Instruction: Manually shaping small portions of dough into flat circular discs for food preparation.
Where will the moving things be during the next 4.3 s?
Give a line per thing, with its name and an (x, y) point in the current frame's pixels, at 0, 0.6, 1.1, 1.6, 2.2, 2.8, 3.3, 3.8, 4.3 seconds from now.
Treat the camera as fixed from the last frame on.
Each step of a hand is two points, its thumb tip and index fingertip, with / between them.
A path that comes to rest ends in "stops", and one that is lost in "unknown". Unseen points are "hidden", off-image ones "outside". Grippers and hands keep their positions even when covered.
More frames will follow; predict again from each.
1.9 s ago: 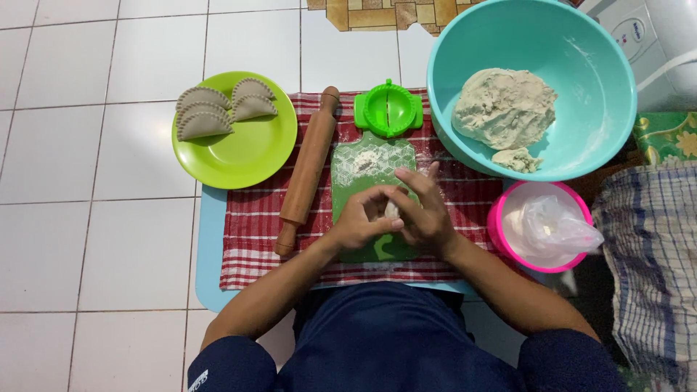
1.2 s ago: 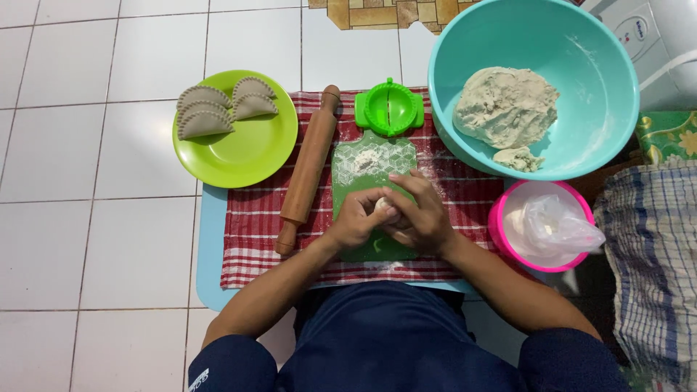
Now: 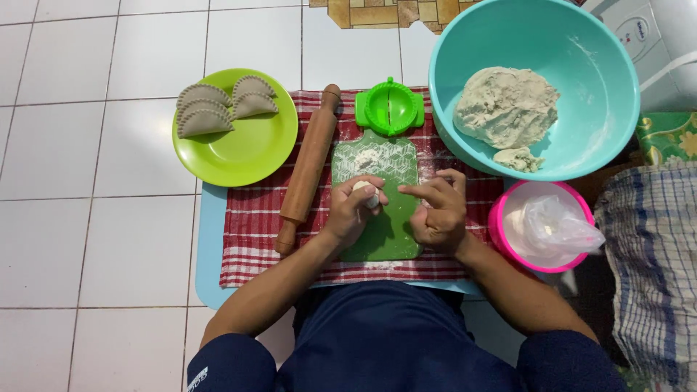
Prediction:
small dough ball: (366, 193) (378, 197) (375, 196) (404, 205) (406, 209) (393, 199) (384, 199) (371, 206) (366, 197)
left hand: (372, 186)/(381, 181) (394, 207)/(390, 175) (393, 203)/(388, 175) (366, 204)/(355, 209) (384, 186)/(393, 178) (400, 199)/(399, 179) (395, 198)/(397, 186) (399, 213)/(390, 201) (378, 185)/(376, 196)
right hand: (419, 204)/(417, 223) (397, 212)/(390, 192) (403, 223)/(396, 201) (390, 214)/(401, 191) (389, 220)/(404, 196) (392, 201)/(392, 189) (383, 207)/(388, 184) (369, 239)/(374, 200) (389, 217)/(395, 180)

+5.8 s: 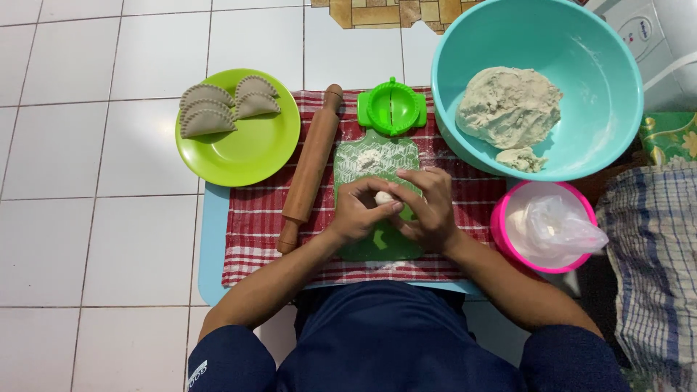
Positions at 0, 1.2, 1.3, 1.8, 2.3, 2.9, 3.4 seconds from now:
left hand: (400, 206)/(393, 188) (394, 194)/(398, 179) (392, 192)/(396, 177) (396, 197)/(399, 194) stops
right hand: (390, 202)/(388, 184) (383, 212)/(395, 180) (383, 209)/(395, 179) (385, 207)/(386, 182) (391, 205)/(397, 194) (393, 206)/(395, 198) (392, 206)/(399, 204)

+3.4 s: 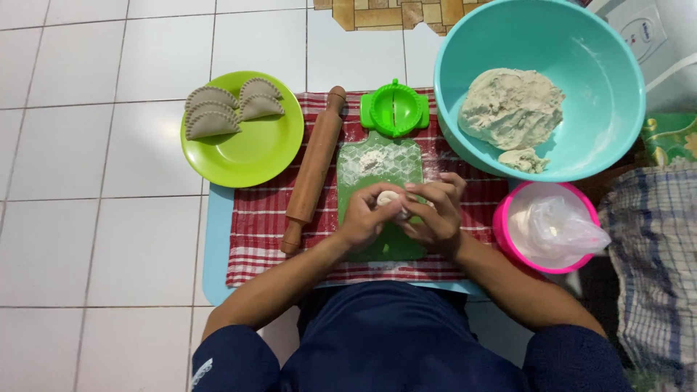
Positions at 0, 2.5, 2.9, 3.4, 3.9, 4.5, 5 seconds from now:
small dough ball: (390, 201) hidden hidden (380, 180) (382, 187) (386, 200) (395, 191)
right hand: (396, 206)/(403, 204) (499, 321)/(472, 310) (426, 228)/(432, 198) (396, 216)/(408, 188) (379, 210)/(395, 174) (394, 209)/(391, 186) (394, 198)/(403, 178)

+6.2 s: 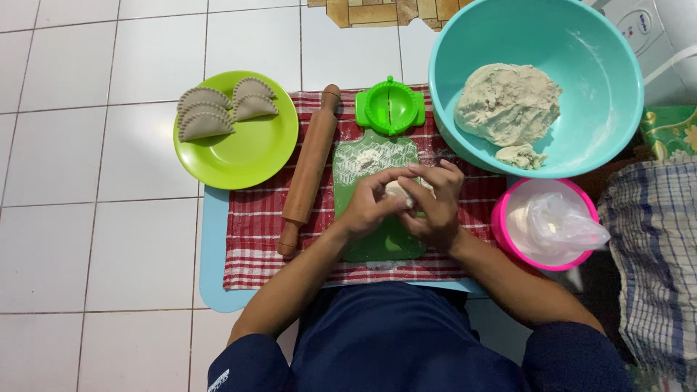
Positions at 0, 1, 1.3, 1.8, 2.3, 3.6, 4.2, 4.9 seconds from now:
small dough ball: (397, 193) (401, 194) (399, 193) (400, 194) (409, 196) (365, 188) (395, 186) (381, 200)
left hand: (407, 191)/(414, 176) (404, 193)/(412, 179) (404, 191)/(409, 180) (404, 193)/(411, 186) (394, 201)/(419, 185) (396, 185)/(378, 193) (390, 182)/(394, 157) (375, 173)/(386, 184)
right hand: (395, 197)/(400, 180) (388, 199)/(402, 172) (386, 200)/(400, 171) (389, 197)/(398, 171) (400, 204)/(406, 178) (383, 214)/(388, 191) (392, 197)/(398, 180) (393, 198)/(396, 190)

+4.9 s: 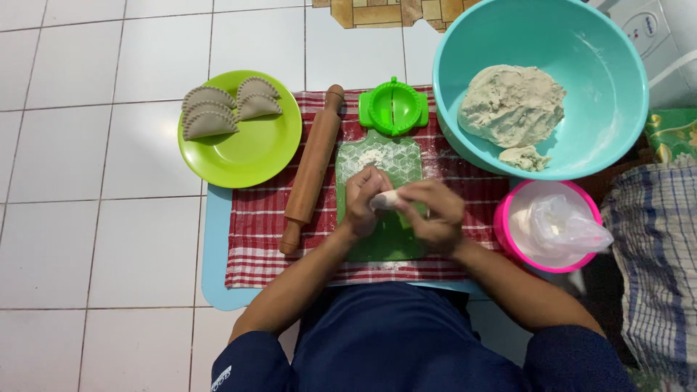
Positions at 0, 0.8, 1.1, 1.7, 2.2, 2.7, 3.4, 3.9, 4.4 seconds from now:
small dough ball: (384, 200) (375, 192) (372, 189) (370, 190) (369, 191) (395, 195) (397, 187) stops
left hand: (378, 173)/(389, 185) (390, 175)/(389, 185) (402, 185)/(385, 189) (373, 166)/(375, 188) (393, 177)/(384, 195) (397, 183)/(408, 169) (407, 188)/(412, 168) (402, 183)/(404, 168) (397, 177)/(403, 165)
right hand: (396, 198)/(400, 191) (372, 230)/(379, 208) (385, 224)/(390, 201) (391, 215)/(392, 185) (392, 214)/(395, 185) (386, 197)/(396, 178) (395, 193)/(403, 176) (391, 195)/(404, 172) (394, 193)/(402, 170)

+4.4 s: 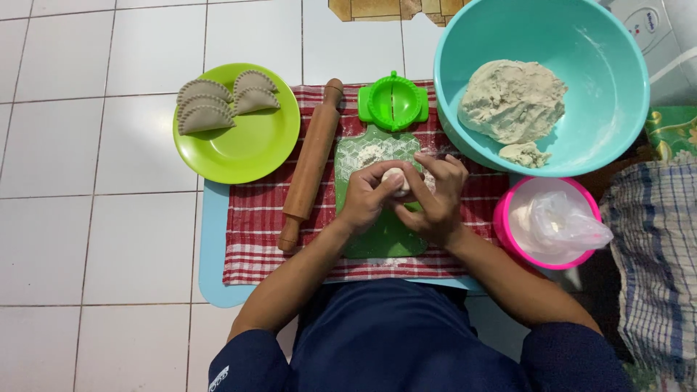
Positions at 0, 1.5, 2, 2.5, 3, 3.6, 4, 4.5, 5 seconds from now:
small dough ball: (395, 182) (398, 177) (400, 182) (369, 182) (377, 181) (385, 190) (399, 185) (404, 195) (409, 185)
left hand: (396, 173)/(402, 160) (399, 180)/(397, 153) (413, 196)/(406, 161) (393, 177)/(386, 183) (400, 177)/(400, 162) (406, 200)/(407, 158) (405, 185)/(413, 170) (400, 179)/(412, 172) (404, 184)/(413, 166)
right hand: (392, 189)/(402, 165) (400, 196)/(410, 176) (400, 198)/(405, 184) (393, 218)/(401, 189) (399, 216)/(404, 185) (386, 207)/(388, 177) (397, 192)/(407, 173) (392, 195)/(403, 175) (402, 193)/(410, 174)

